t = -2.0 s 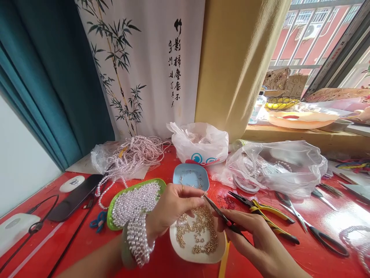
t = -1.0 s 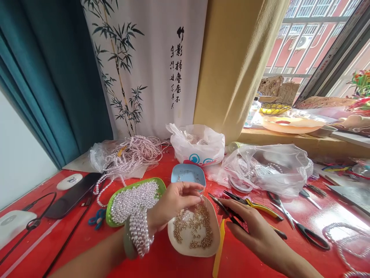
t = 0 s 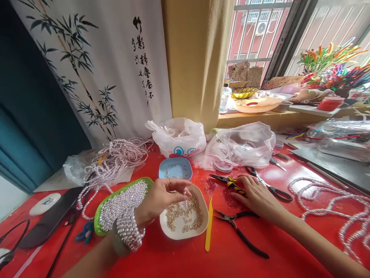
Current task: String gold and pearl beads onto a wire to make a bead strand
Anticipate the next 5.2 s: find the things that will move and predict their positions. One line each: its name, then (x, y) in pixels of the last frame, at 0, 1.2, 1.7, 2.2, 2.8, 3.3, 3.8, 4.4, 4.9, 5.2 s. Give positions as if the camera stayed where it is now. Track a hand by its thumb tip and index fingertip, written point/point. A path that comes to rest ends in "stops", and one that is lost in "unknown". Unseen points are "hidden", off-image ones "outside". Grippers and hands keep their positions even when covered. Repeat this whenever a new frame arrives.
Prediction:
yellow and black pliers: (235, 185) (217, 189) (211, 193) (212, 199) (212, 204) (209, 199) (221, 181) (232, 181) stops
short pearl strand on wire: (184, 206) (177, 202) (177, 214) (175, 222) (173, 225) (173, 220) (175, 202) (180, 213) (178, 204) (179, 205)
left hand: (189, 198)/(191, 185) (184, 184)/(184, 177) (193, 200)/(197, 185) (196, 208)/(200, 194) (197, 210)/(203, 202) (193, 211)/(198, 200) (184, 184)/(186, 178) (188, 195)/(191, 176) (186, 188)/(187, 184) (185, 186)/(187, 187)
right hand: (232, 192)/(236, 185) (229, 202)/(214, 183) (225, 202)/(207, 188) (225, 202)/(213, 199) (220, 204)/(212, 200) (212, 198)/(212, 200) (217, 189)/(220, 195) (200, 181)/(189, 173) (191, 186)/(189, 191) (190, 186)/(189, 190)

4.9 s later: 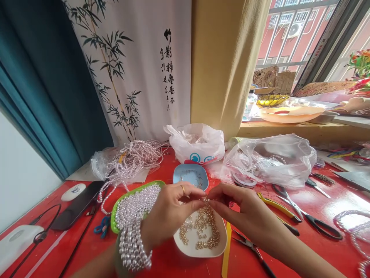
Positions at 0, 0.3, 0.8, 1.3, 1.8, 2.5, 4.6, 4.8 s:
left hand: (207, 203)/(207, 198) (206, 201)/(207, 201) (205, 204)/(206, 204) (205, 203)/(208, 203) (205, 195)/(206, 195) (204, 196)/(204, 193) outside/(248, 254) unknown
right hand: (212, 202)/(209, 207) (211, 201)/(209, 206) (209, 201)/(211, 208) (214, 203)/(213, 208) (216, 196)/(211, 196) (213, 192)/(206, 192) unknown

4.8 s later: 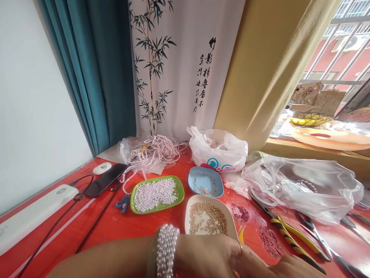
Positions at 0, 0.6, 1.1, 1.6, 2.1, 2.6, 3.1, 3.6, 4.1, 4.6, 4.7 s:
short pearl strand on wire: hidden hidden outside (188, 206) (178, 195) (193, 215) (202, 222) (201, 235) (207, 237) (203, 233) (205, 232)

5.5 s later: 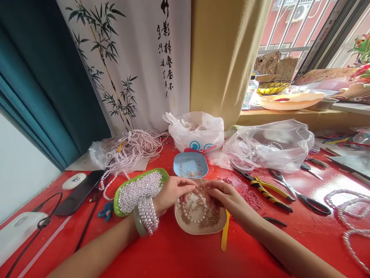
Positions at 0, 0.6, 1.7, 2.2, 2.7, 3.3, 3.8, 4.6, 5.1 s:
short pearl strand on wire: (195, 208) (194, 210) (195, 211) (194, 210) (195, 210) (196, 210) (197, 196) (195, 202) (194, 198)
left hand: (196, 187)/(198, 188) (196, 188)/(198, 187) (195, 191)/(195, 183) (196, 191)/(194, 186) (195, 190)/(195, 182) (192, 191)/(196, 178) (192, 190)/(198, 171) (197, 193)/(201, 178) (179, 180)/(184, 181)
right hand: (206, 190)/(202, 190) (202, 190)/(203, 191) (201, 198)/(202, 203) (198, 199)/(199, 200) (200, 194)/(200, 199) (202, 193)/(203, 196) (205, 182)/(207, 187) (200, 190)/(200, 191) (209, 174)/(210, 178)

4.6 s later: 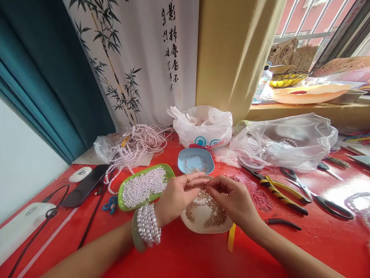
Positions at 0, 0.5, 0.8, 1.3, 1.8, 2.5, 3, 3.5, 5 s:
left hand: (203, 191)/(208, 176) (184, 176)/(189, 178) (202, 181)/(206, 183) (215, 180)/(213, 181) (215, 183)/(211, 184) (209, 185)/(210, 182) (197, 174)/(197, 175) (203, 171)/(201, 168) (209, 178)/(206, 174)
right hand: (207, 188)/(206, 189) (216, 171)/(218, 175) (221, 168)/(219, 169) (225, 167)/(223, 168) (227, 166)/(225, 168) (212, 178)/(217, 185) (210, 176)/(214, 183) (208, 183)/(210, 191) (213, 183)/(218, 192)

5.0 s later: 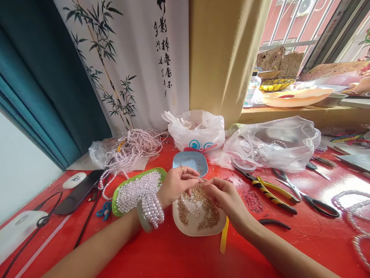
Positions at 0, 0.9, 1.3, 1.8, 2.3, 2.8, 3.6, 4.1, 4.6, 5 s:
short pearl strand on wire: (197, 208) (194, 202) (196, 199) (193, 190) (194, 198) (194, 204) (191, 199) stops
left hand: (200, 181)/(198, 177) (178, 183)/(184, 187) (183, 187)/(183, 189) (197, 187)/(198, 183) (193, 176)/(196, 176) (194, 172)/(195, 169) (198, 178)/(198, 174) (200, 181)/(200, 176) (201, 182)/(201, 177) (199, 181)/(200, 174)
right hand: (204, 185)/(209, 194) (203, 180)/(206, 189) (204, 180)/(207, 189) (199, 181)/(202, 190) (199, 183)/(203, 192) (204, 182)/(203, 191) (203, 182)/(209, 194) (203, 184)/(209, 195) (204, 185)/(208, 194) (202, 181)/(206, 192)

